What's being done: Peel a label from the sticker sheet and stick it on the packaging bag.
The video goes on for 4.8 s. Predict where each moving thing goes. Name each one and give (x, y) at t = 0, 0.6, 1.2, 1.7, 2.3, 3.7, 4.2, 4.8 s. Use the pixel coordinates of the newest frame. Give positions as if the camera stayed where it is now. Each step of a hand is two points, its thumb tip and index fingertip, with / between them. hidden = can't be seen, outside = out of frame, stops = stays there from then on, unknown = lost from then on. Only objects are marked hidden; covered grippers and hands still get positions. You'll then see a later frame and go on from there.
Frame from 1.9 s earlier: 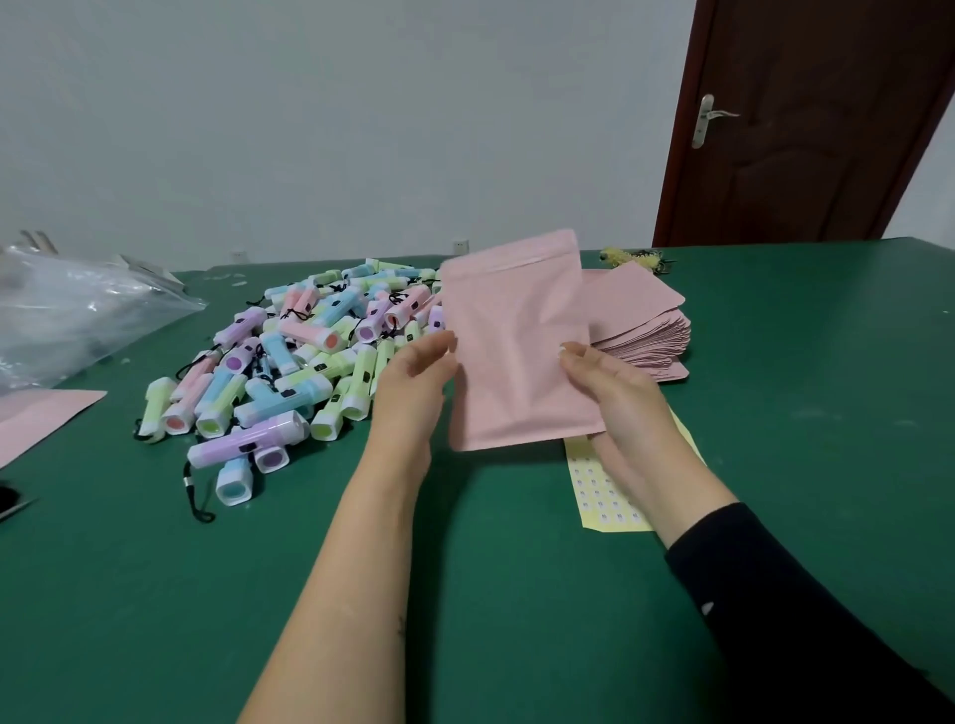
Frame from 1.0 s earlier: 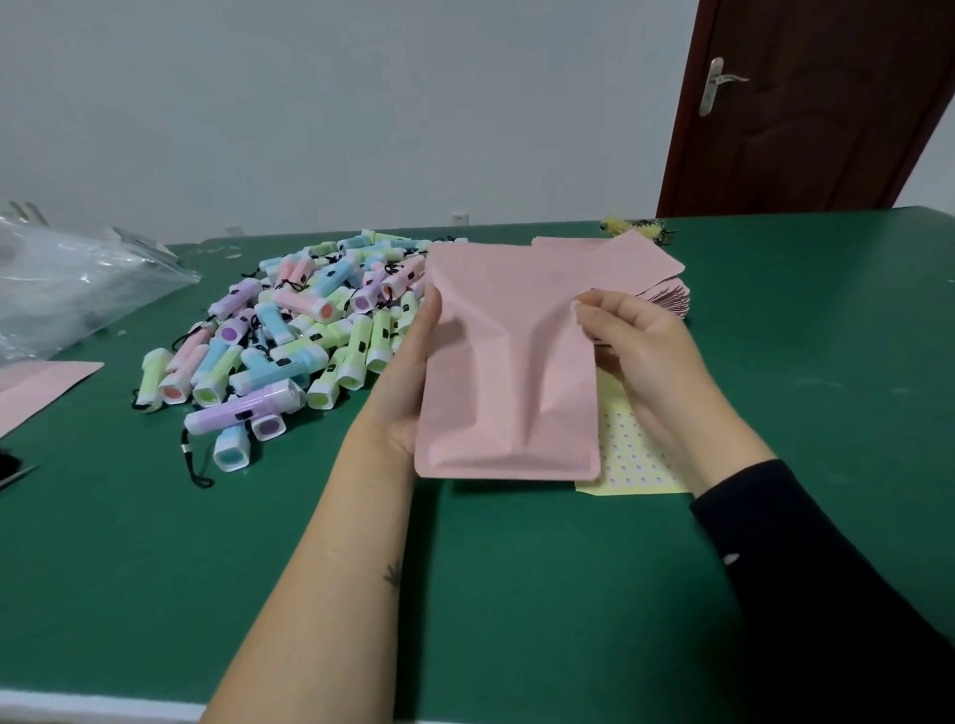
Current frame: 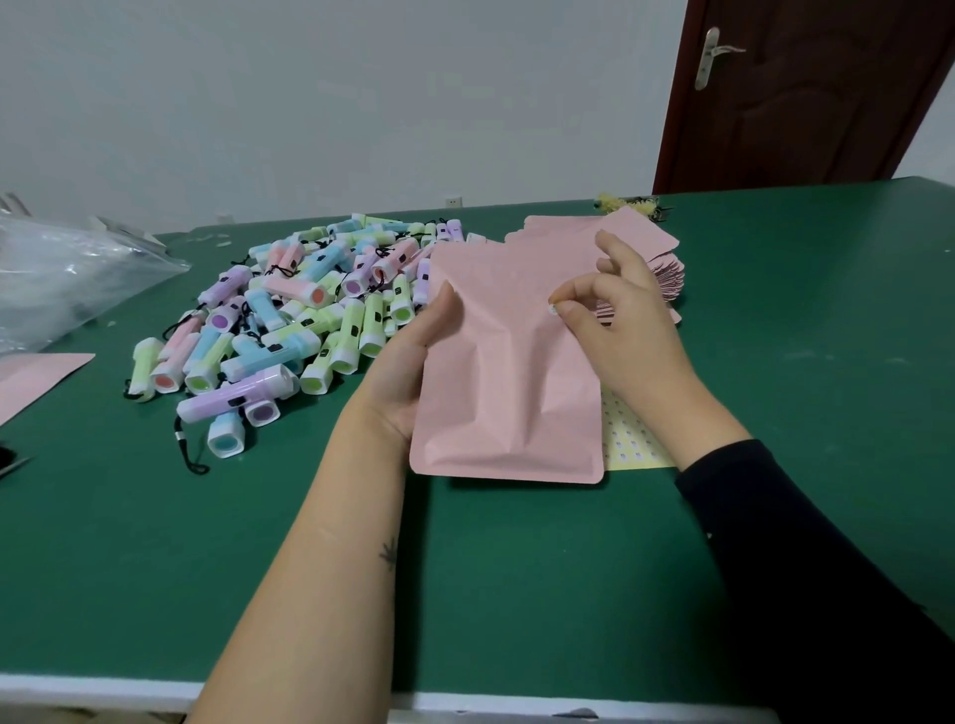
pink packaging bag: (510, 363) (513, 364) (511, 368) (513, 371) (507, 344) (528, 367) (480, 315) (476, 311)
small round label sticker: (552, 307) (547, 315) (551, 316) (542, 301) (532, 284) (554, 334) (481, 256) (457, 258)
left hand: (455, 288)/(509, 302) (461, 294)/(509, 304) (463, 297)/(506, 308) (470, 301)/(511, 314) (462, 293)/(495, 303) (490, 343)/(500, 305) (424, 298)/(417, 275) (405, 306)/(417, 299)
right hand: (563, 304)/(549, 307) (557, 312)/(546, 309) (551, 304)/(545, 304) (547, 314)/(544, 310) (518, 331)/(519, 332) (530, 343)/(535, 329) (561, 307)/(548, 305) (539, 322)/(526, 326)

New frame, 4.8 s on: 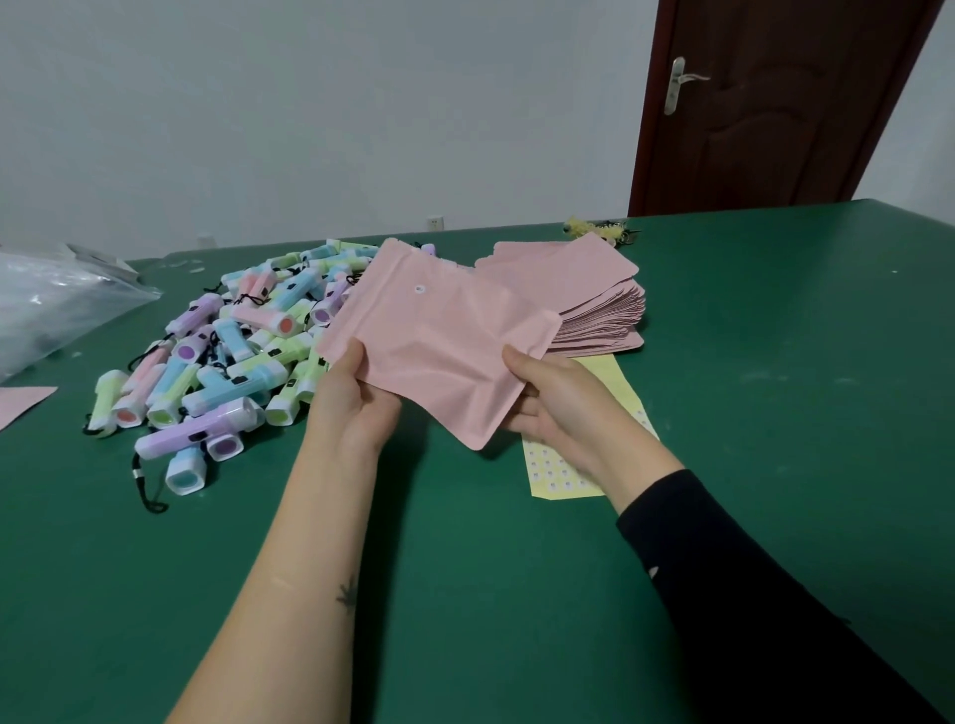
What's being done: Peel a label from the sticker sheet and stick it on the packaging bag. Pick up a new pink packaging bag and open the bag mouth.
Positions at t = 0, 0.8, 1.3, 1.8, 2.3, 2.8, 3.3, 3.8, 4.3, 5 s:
pink packaging bag: (440, 340) (447, 339) (483, 303) (721, 290) (724, 299) (717, 309) stops
pink packaging bag: (564, 275) (564, 275) (564, 275) (564, 275) (564, 275) (564, 275) (518, 286) (469, 269) (463, 324) (458, 308)
small round label sticker: (419, 290) (425, 290) (463, 250) hidden hidden hidden hidden hidden hidden hidden
left hand: (370, 337)/(382, 329) (428, 340)/(444, 336) (482, 354)/(479, 347) (458, 358)/(461, 345) (465, 361)/(471, 347) (475, 363)/(482, 350) (484, 367)/(493, 359) (472, 352)/(480, 346) (414, 316)/(427, 314) (499, 350)/(480, 341)
right hand: (500, 351)/(488, 355) (493, 366)/(489, 360) (537, 327)/(529, 330) (726, 303)/(726, 309) (682, 336)/(688, 303) (647, 295)/(632, 257) (553, 329)/(536, 333) (545, 253)/(540, 263) (524, 304)/(519, 307) (507, 312)/(475, 318)

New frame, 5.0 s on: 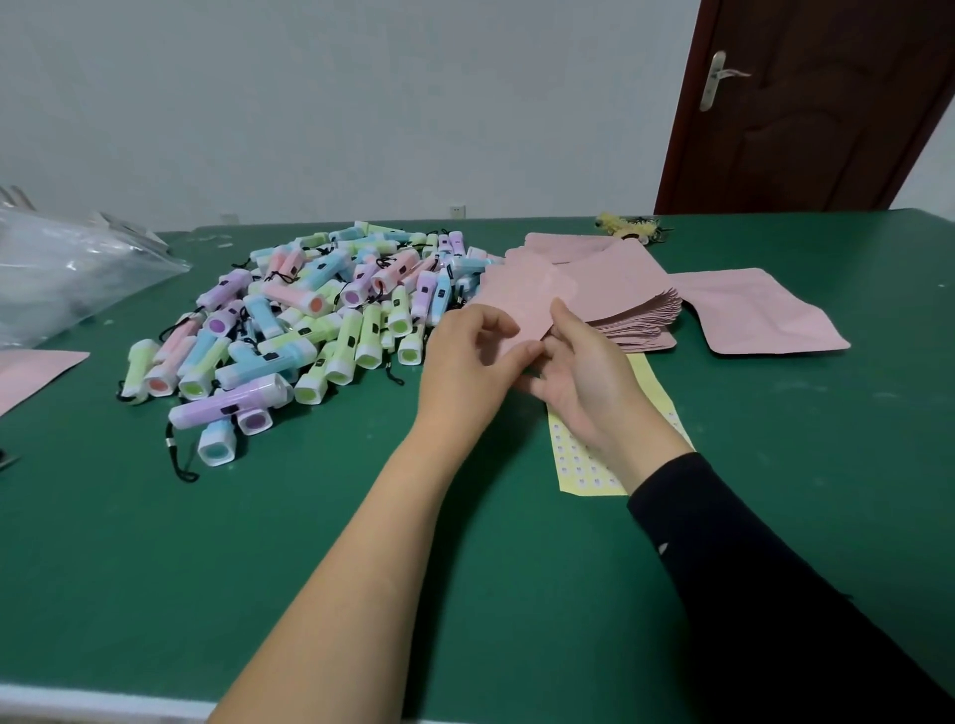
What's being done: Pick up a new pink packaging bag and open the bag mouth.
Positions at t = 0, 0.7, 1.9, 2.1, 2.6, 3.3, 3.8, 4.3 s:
pink packaging bag: (522, 296) (507, 291) (521, 314) (521, 315) (525, 309) (527, 258) (534, 276) (498, 269)
left hand: (534, 342)/(516, 332) (520, 332)/(516, 329) (507, 321)/(513, 339) (507, 319)/(513, 338) (518, 320)/(527, 334) (565, 355)/(538, 302) (534, 326)/(515, 268) (518, 352)/(524, 314)
right hand: (544, 304)/(511, 308) (562, 288)/(509, 305) (535, 337)/(526, 351) (535, 336)/(528, 352) (522, 339)/(506, 335) (506, 339)/(507, 290) (537, 336)/(539, 274) (535, 357)/(502, 271)

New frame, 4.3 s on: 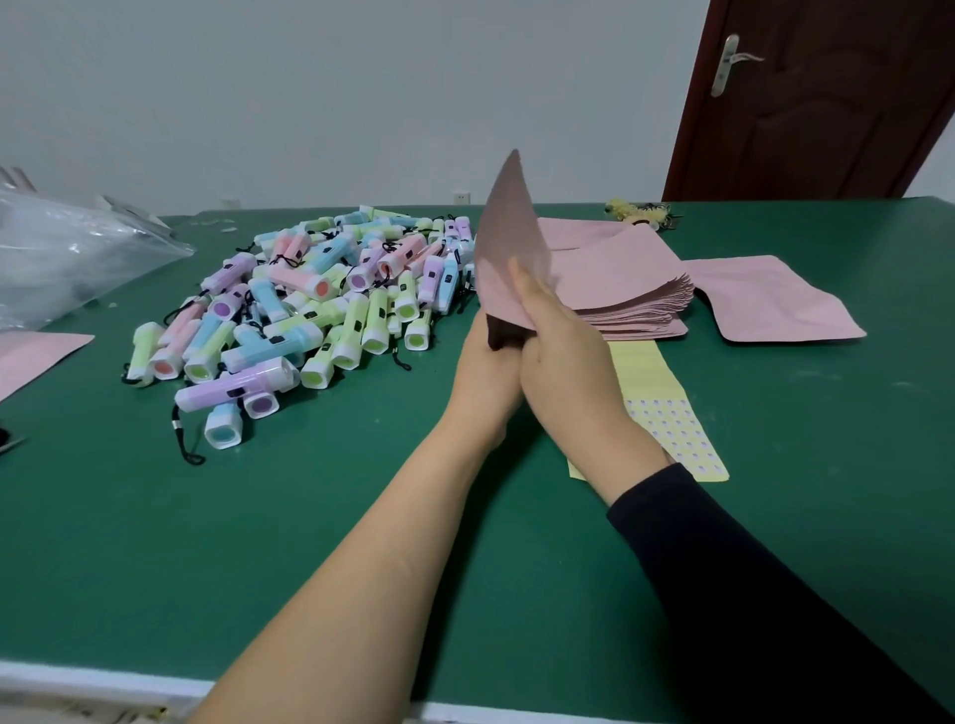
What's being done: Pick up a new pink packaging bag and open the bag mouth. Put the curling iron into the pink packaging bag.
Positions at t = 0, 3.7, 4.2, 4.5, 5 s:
pink packaging bag: (510, 251) (469, 291) (273, 266) (342, 262) (444, 256)
purple flashlight-shaped curling iron: (237, 385) (237, 385) (237, 385) (341, 335) (601, 209)
right hand: (546, 342)/(514, 253) (421, 374)/(457, 356) (340, 383)/(329, 342) unknown

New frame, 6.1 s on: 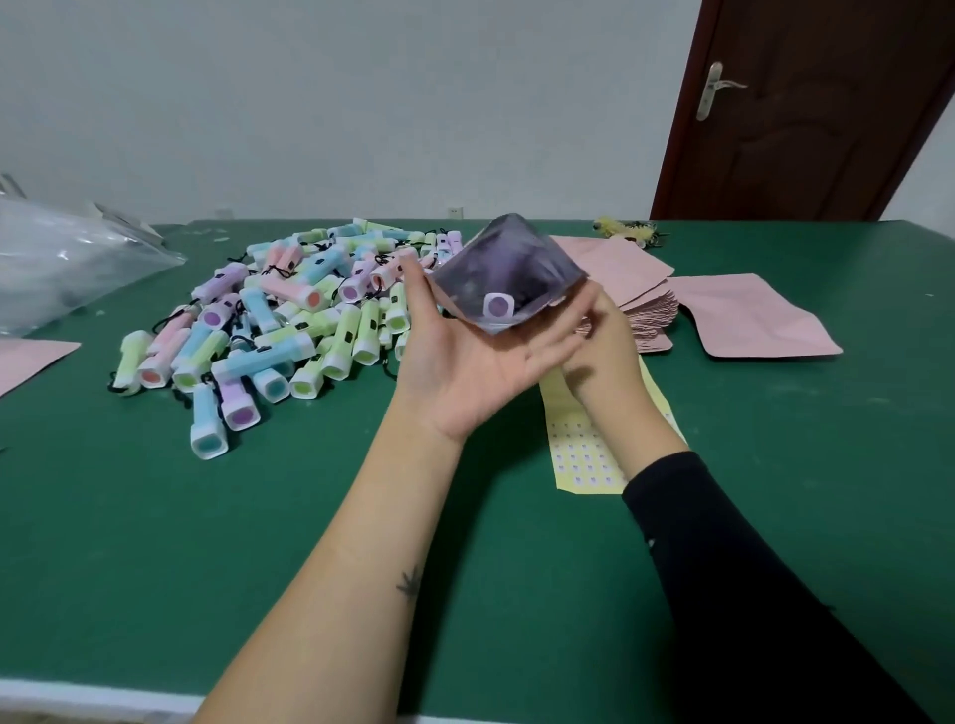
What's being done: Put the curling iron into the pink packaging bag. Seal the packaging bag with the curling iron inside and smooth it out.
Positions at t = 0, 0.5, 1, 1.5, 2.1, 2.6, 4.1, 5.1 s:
pink packaging bag: (504, 273) (536, 275) (498, 328) (501, 357) (496, 364) (487, 365) (511, 379) (502, 384)
left hand: (415, 238)/(570, 260) (483, 286)/(476, 275) (481, 314)/(470, 313) (501, 327)/(493, 321) (493, 323)/(480, 328) (480, 325)/(468, 332) (506, 351)/(498, 342) (442, 310)/(442, 305)
right hand: (562, 315)/(540, 291) (594, 273)/(576, 301) (522, 327)/(524, 329) (505, 329)/(507, 332) (510, 360)/(511, 342) (492, 366)/(496, 362) (506, 352)/(516, 350) (493, 359)/(508, 356)

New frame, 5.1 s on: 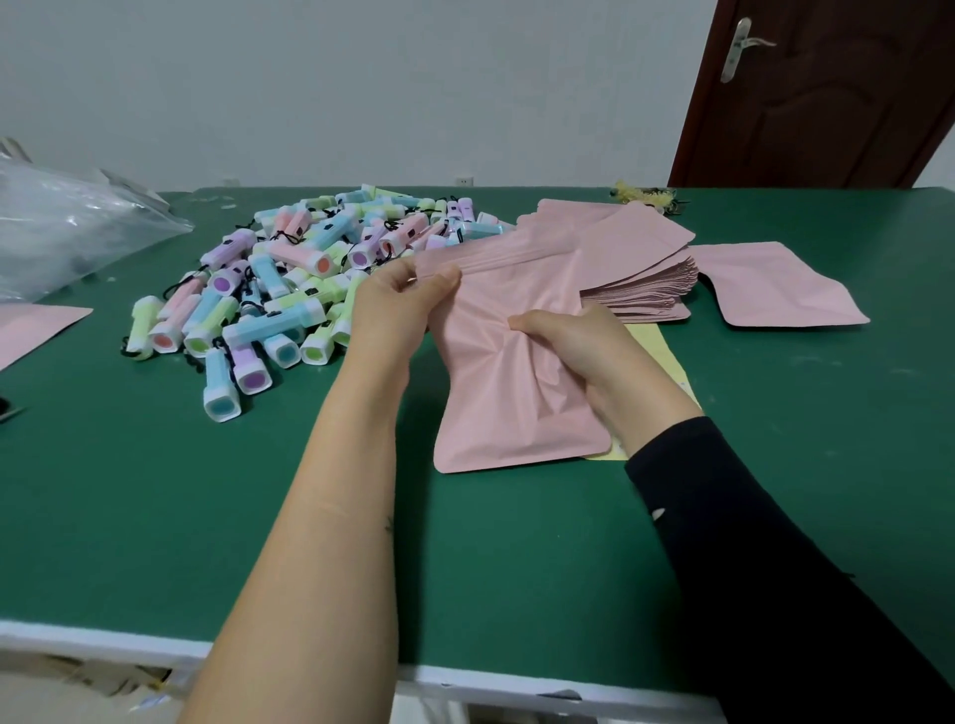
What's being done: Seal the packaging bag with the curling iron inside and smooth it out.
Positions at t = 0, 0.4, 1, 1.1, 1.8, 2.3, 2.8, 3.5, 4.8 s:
pink packaging bag: (515, 351) (527, 351) (532, 361) (530, 365) (523, 382) (519, 398) (517, 408) (515, 411) (539, 365)
left hand: (454, 274)/(454, 269) (449, 282)/(448, 296) (480, 292)/(461, 305) (487, 292)/(478, 295) (494, 282)/(486, 289) (490, 282)/(476, 307) (495, 278)/(489, 302) (497, 277)/(476, 307) (476, 290)/(446, 319)
right hand: (507, 325)/(521, 322) (522, 330)/(531, 328) (519, 337)/(539, 332) (517, 338)/(535, 334) (504, 352)/(515, 343) (495, 368)/(502, 358) (493, 377)/(502, 370) (488, 376)/(500, 369) (523, 335)/(538, 328)

